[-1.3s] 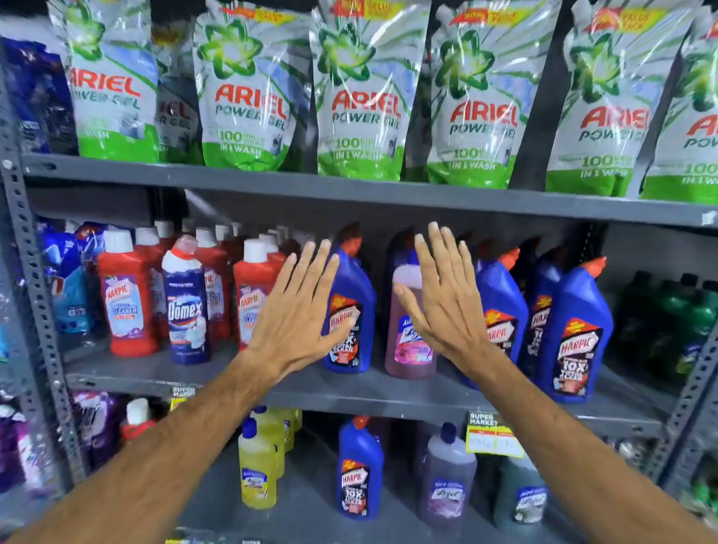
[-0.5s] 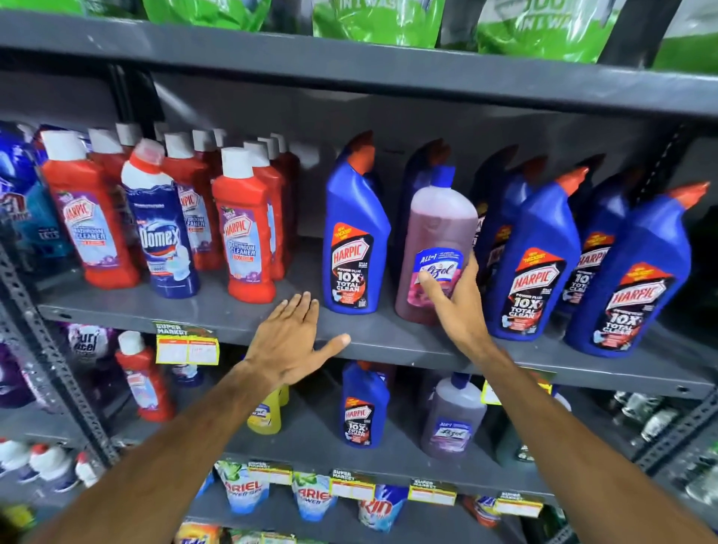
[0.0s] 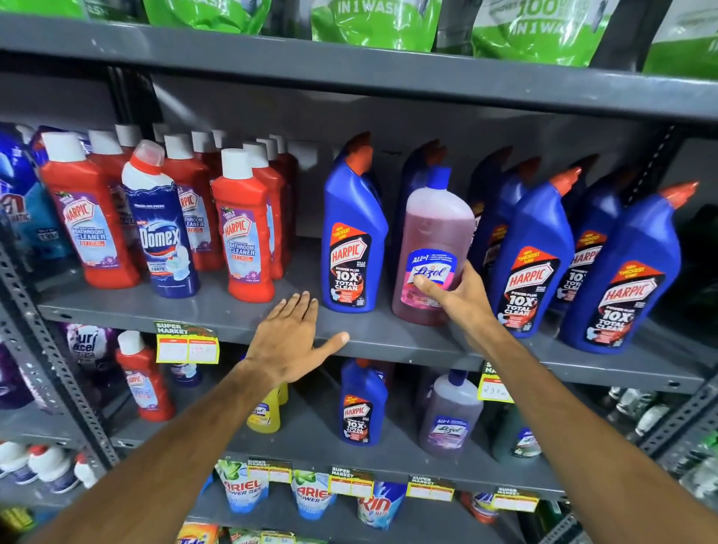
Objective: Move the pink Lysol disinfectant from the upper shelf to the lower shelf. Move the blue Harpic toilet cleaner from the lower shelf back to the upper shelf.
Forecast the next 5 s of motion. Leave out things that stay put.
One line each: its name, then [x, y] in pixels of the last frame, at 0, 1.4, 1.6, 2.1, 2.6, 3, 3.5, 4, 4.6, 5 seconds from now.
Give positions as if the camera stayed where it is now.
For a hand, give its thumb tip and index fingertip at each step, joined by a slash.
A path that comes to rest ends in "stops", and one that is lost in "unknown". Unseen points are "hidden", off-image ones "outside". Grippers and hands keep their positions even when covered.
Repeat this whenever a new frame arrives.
pink Lizol disinfectant bottle: [433, 252] [427, 430] [414, 428] [408, 407] stops
blue Harpic toilet cleaner bottle: [362, 404] [362, 404] [362, 404] [362, 404] [362, 404] [356, 392] [354, 401] [364, 422] [418, 266] [423, 243]
left hand: [345, 335]/[312, 296] [338, 468]/[319, 424] [340, 465]/[321, 420] [339, 470]/[320, 427] [342, 469]/[321, 426] [339, 468]/[321, 427] [339, 463]/[319, 429] [321, 474]/[297, 414] [335, 332]/[301, 282] [341, 328]/[309, 290]
right hand: [414, 285]/[436, 268] [402, 461]/[439, 441] [389, 449]/[429, 437] [391, 429]/[420, 424] [382, 460]/[425, 451] [347, 395]/[379, 365] [341, 406]/[363, 386] [346, 426]/[374, 382] [401, 244]/[437, 205] [411, 220]/[437, 195]

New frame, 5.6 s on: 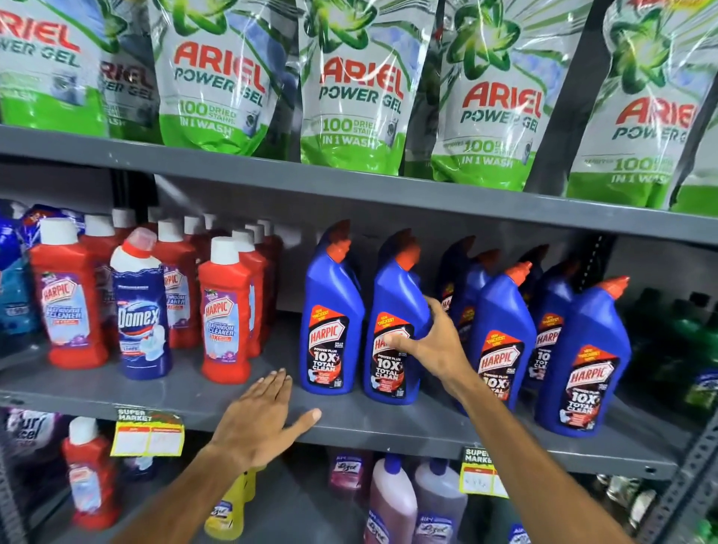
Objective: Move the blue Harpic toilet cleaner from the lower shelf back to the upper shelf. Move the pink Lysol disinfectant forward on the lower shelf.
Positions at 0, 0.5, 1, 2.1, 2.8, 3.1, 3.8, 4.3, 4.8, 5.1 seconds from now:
pink Lizol disinfectant bottle: [390, 508] [390, 508] [390, 508] [390, 507] [356, 492] [352, 489] [349, 486] [349, 487] [355, 492] [355, 492]
blue Harpic toilet cleaner bottle: [396, 328] [400, 328] [400, 329] [411, 339] stops
left hand: [316, 413]/[286, 369] [316, 411]/[286, 370] [317, 411]/[288, 370] outside/[282, 536] outside/[283, 528] outside/[283, 529] outside/[283, 530] outside/[284, 528] outside/[272, 529] outside/[189, 472]
right hand: [380, 344]/[411, 305] [391, 396]/[404, 364] [390, 395]/[406, 362] outside/[405, 532] outside/[368, 517] outside/[359, 517] outside/[356, 515] outside/[357, 515] outside/[362, 536] [250, 532]/[266, 484]

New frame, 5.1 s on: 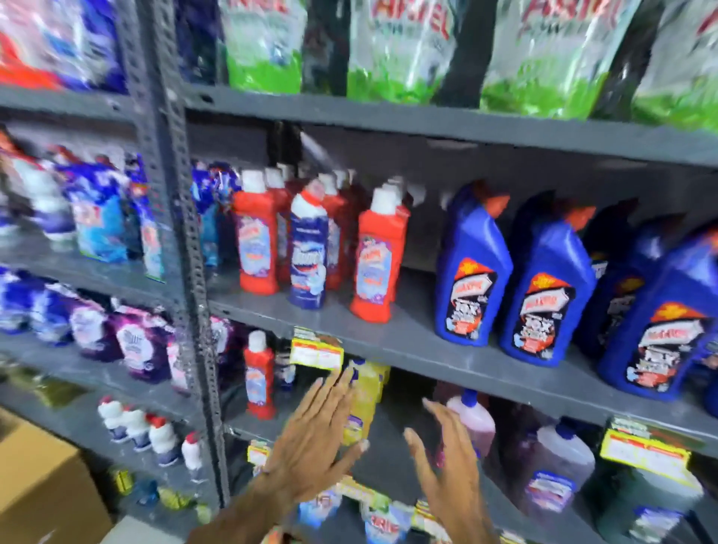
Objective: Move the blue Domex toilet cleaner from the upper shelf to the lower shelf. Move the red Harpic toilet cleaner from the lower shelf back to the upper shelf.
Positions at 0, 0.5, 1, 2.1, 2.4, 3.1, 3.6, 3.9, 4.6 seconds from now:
blue Domex toilet cleaner bottle: [309, 249] [309, 249] [305, 246] [265, 288] [263, 335] [290, 387] [297, 367] stops
left hand: [365, 441]/[353, 383] [279, 339]/[249, 290] [254, 312]/[236, 277] [234, 381]/[224, 341] [229, 408]/[217, 370] [259, 443]/[243, 423] [267, 435]/[243, 416] [267, 433]/[242, 414] [264, 428]/[242, 406]
right hand: [407, 436]/[420, 403] [324, 315]/[339, 283] [297, 277]/[325, 256] [257, 328]/[282, 302] [256, 376]/[278, 347] [284, 419]/[297, 399] [294, 395]/[299, 373] [293, 391]/[302, 370] [250, 398]/[268, 380]

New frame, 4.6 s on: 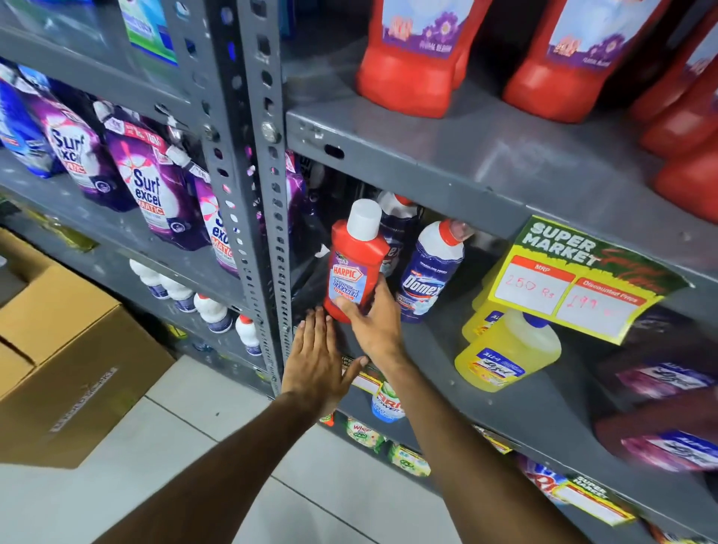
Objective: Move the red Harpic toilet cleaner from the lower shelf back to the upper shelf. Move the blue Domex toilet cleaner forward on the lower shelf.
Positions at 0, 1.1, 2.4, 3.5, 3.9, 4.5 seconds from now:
red Harpic cleaner bottle: [353, 265] outside outside outside outside outside
left hand: [365, 353]/[325, 311] [425, 195]/[353, 62] [446, 152]/[356, 99] [458, 140]/[361, 83] [437, 224]/[377, 119] [379, 351]/[346, 307]
right hand: [339, 303]/[362, 277] [576, 110]/[654, 22] [539, 124]/[593, 59] [539, 122]/[589, 67] [636, 136]/outside [423, 355]/[448, 323]

